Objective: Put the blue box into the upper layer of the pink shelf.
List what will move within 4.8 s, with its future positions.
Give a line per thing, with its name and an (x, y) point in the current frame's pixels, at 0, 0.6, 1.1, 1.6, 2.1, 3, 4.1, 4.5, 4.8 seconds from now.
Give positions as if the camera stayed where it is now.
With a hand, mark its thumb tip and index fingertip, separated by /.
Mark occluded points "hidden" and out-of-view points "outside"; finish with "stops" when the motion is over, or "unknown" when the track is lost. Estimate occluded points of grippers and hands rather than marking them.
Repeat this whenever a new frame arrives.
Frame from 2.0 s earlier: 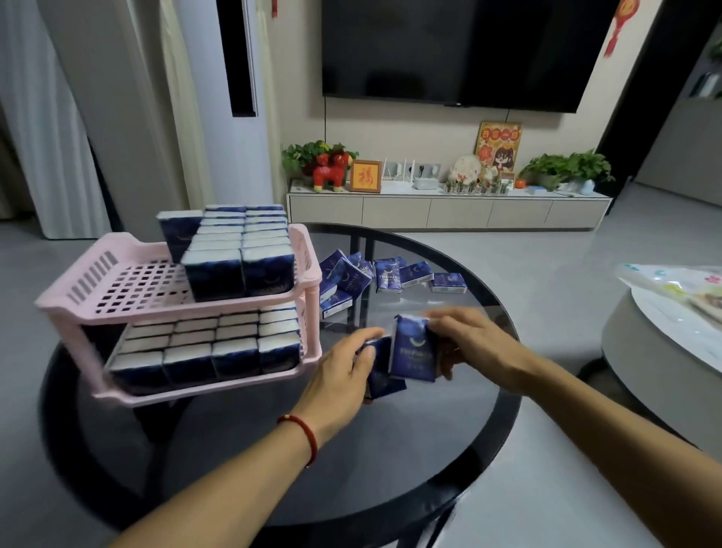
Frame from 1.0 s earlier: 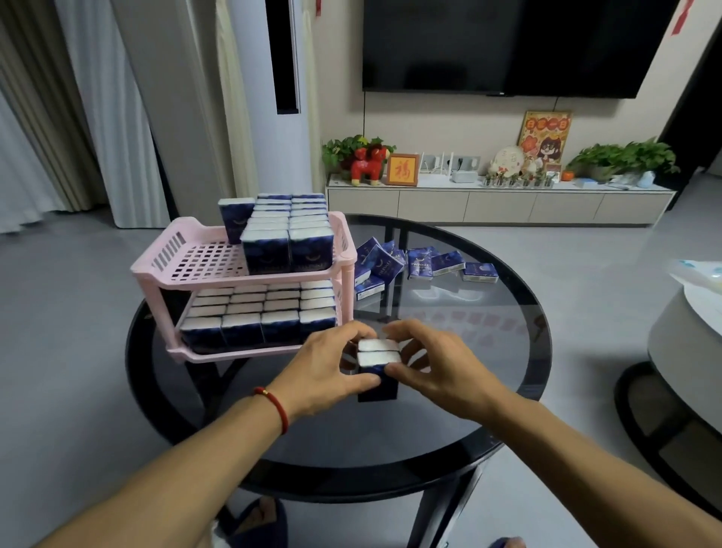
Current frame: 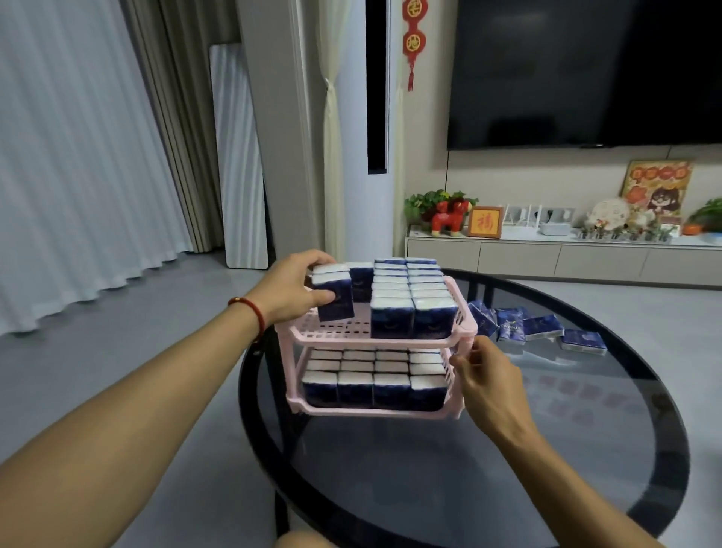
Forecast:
blue tissue pack: (331, 272) (364, 269) stops
blue tissue pack: (334, 296) (360, 292) stops
blue tissue pack: (484, 321) (484, 321) (484, 321) (484, 321) (484, 321) (484, 321) (484, 321) (485, 316) (503, 319)
left hand: (332, 297)/(337, 268) (361, 301)/(367, 257) (367, 302)/(368, 264) (364, 307)/(369, 263) (365, 313)/(366, 244) (364, 300)/(369, 259) (349, 288)/(362, 263) (458, 432)/(486, 421) (484, 432)/(499, 418)
right hand: (457, 351)/(456, 358) (462, 356)/(465, 359) (460, 357)/(463, 356) (458, 358)/(462, 356) (457, 358)/(461, 354) (457, 360)/(462, 354) (507, 357)/(499, 347) (483, 329)/(493, 305) (505, 334)/(506, 333)

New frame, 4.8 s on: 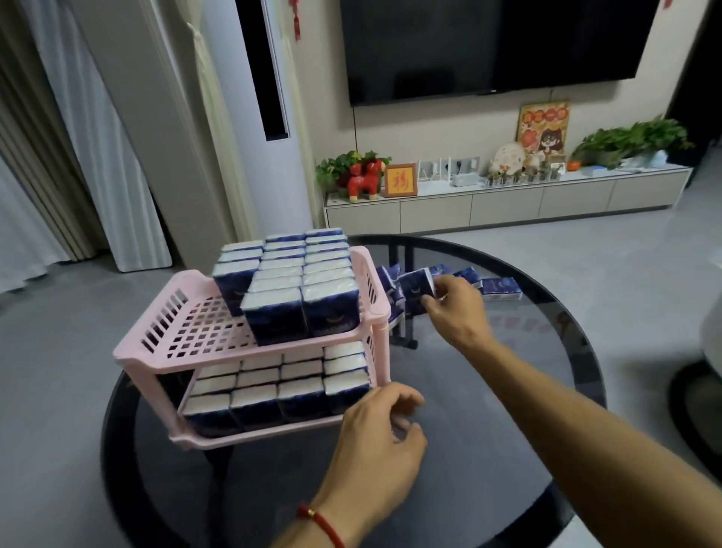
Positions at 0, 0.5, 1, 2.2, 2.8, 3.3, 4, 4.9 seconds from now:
blue tissue pack: (416, 287) (433, 399) (433, 407) (386, 446) (313, 442) (178, 263) (239, 272) (236, 272)
blue tissue pack: (427, 287) (427, 287) (436, 316) (383, 510) (311, 519) (183, 306) (234, 304) (233, 300)
left hand: (411, 425)/(426, 405) (434, 398)/(435, 380) (434, 405)/(431, 387) (385, 497)/(389, 429) (328, 477)/(324, 415) (192, 304)/(194, 259) (241, 325)/(241, 256) (248, 332)/(246, 255)
right hand: (426, 299)/(426, 297) (460, 338)/(450, 323) (447, 331)/(436, 311) (399, 473)/(386, 418) (343, 463)/(339, 408) (377, 367)/(391, 326) (380, 364)/(377, 358) (379, 361)/(374, 347)

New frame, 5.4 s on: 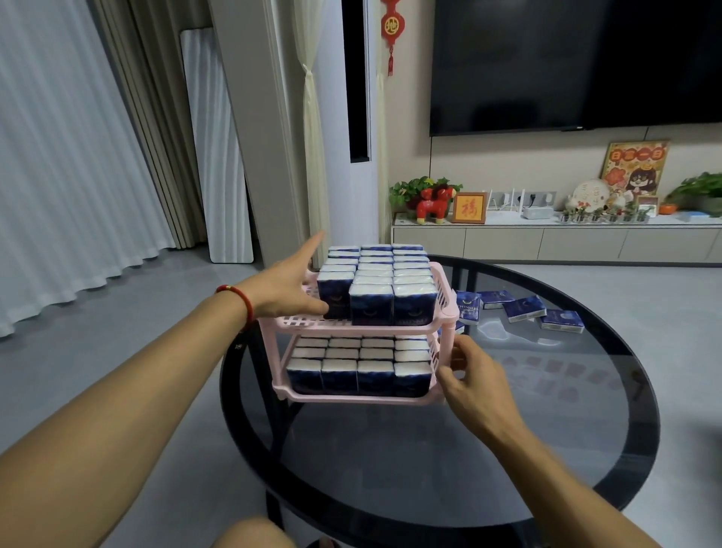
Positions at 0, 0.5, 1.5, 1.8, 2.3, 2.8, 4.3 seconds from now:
blue tissue pack: (460, 328) (460, 328) (503, 388) (512, 392) (515, 400) (502, 407) (306, 291)
blue tissue pack: (562, 320) (562, 320) (562, 320) (562, 320) (555, 328) (567, 385) (310, 321)
left hand: (328, 310)/(326, 229) (406, 396)/(429, 383) (514, 389)/(505, 385) (509, 393)/(509, 374) (502, 385)/(505, 368) (495, 397)/(488, 377) (305, 330)/(319, 279)
right hand: (441, 363)/(437, 343) (467, 364)/(469, 331) (508, 404)/(518, 399) (560, 371)/(569, 354) (540, 338)/(557, 330) (571, 425)/(566, 353) (399, 395)/(396, 368)

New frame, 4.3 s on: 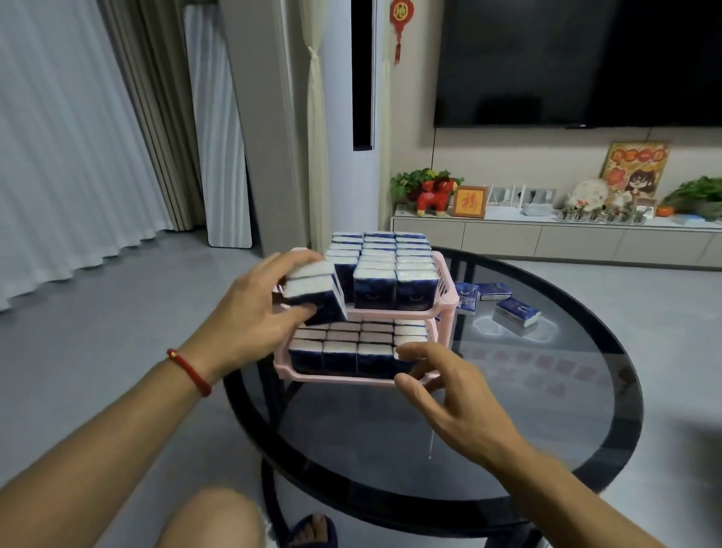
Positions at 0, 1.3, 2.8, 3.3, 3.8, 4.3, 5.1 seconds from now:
blue tissue pack: (312, 272) (341, 266) hidden (339, 264) stops
blue tissue pack: (316, 301) (339, 290) hidden (336, 284) stops
blue tissue pack: (518, 312) (518, 312) (518, 312) (518, 312) (522, 337) (492, 350) (506, 359)
blue tissue pack: (493, 290) (493, 290) (493, 290) (493, 290) (493, 290) (493, 290) (540, 341)
left hand: (310, 309)/(326, 260) (332, 220)/(337, 227) (374, 215)/(388, 204) (516, 383)/(511, 364) (513, 365)/(494, 335) (500, 370)/(484, 343) (501, 371)/(498, 336)
right hand: (399, 374)/(397, 349) (438, 217)/(421, 236) (495, 236)/(478, 246) (524, 338)/(534, 309) (531, 353)/(529, 332) (520, 325)/(522, 300) (547, 351)/(545, 343)

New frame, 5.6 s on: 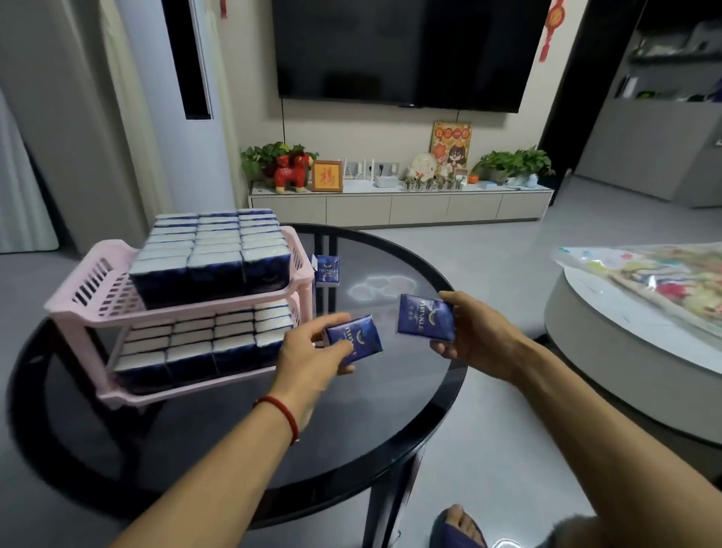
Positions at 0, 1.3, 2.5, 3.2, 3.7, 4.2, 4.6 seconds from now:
blue tissue pack: (354, 339) (319, 361) (126, 221) (136, 221) stops
blue tissue pack: (426, 318) (321, 389) (131, 247) stops
left hand: (348, 344)/(350, 320) (325, 395)/(322, 344) (134, 254)/(136, 220) (135, 249)/(145, 217) (138, 267)/(143, 210) (144, 273)/(153, 217) (138, 270)/(141, 205)
right hand: (437, 297)/(428, 318) (314, 390)/(319, 351) (263, 311)/(253, 251) (266, 314)/(255, 251) stops

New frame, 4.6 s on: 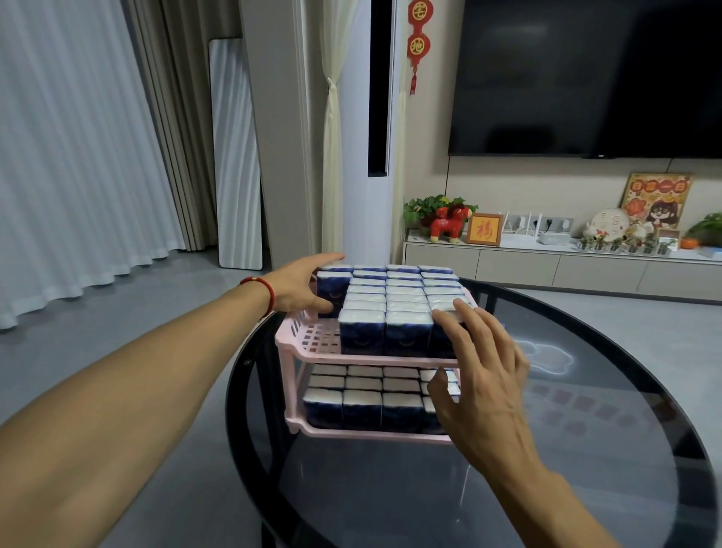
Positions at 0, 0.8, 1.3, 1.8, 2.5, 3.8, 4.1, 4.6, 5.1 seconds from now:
blue tissue pack: hidden hidden (464, 362) (542, 410) (512, 464) (491, 443) (477, 463) (440, 439) (298, 257)
blue tissue pack: (494, 337) (494, 337) (494, 337) (494, 337) (493, 335) (505, 493) (482, 505) (449, 485) (303, 289)
left hand: (331, 309)/(342, 254) (467, 443)/(496, 425) (513, 493)/(519, 461) (544, 448)/(517, 434) (512, 455)/(514, 445) (503, 510)/(492, 447) (486, 525)/(485, 460) (443, 478)/(446, 429) (296, 292)/(311, 249)
right hand: (437, 383)/(442, 313) (536, 419)/(537, 392) (470, 371)/(459, 346) (536, 424)/(549, 408) (488, 372)/(492, 334) (516, 496)/(523, 435) (487, 499)/(483, 450) (475, 448)/(475, 425) (463, 408)/(458, 386)

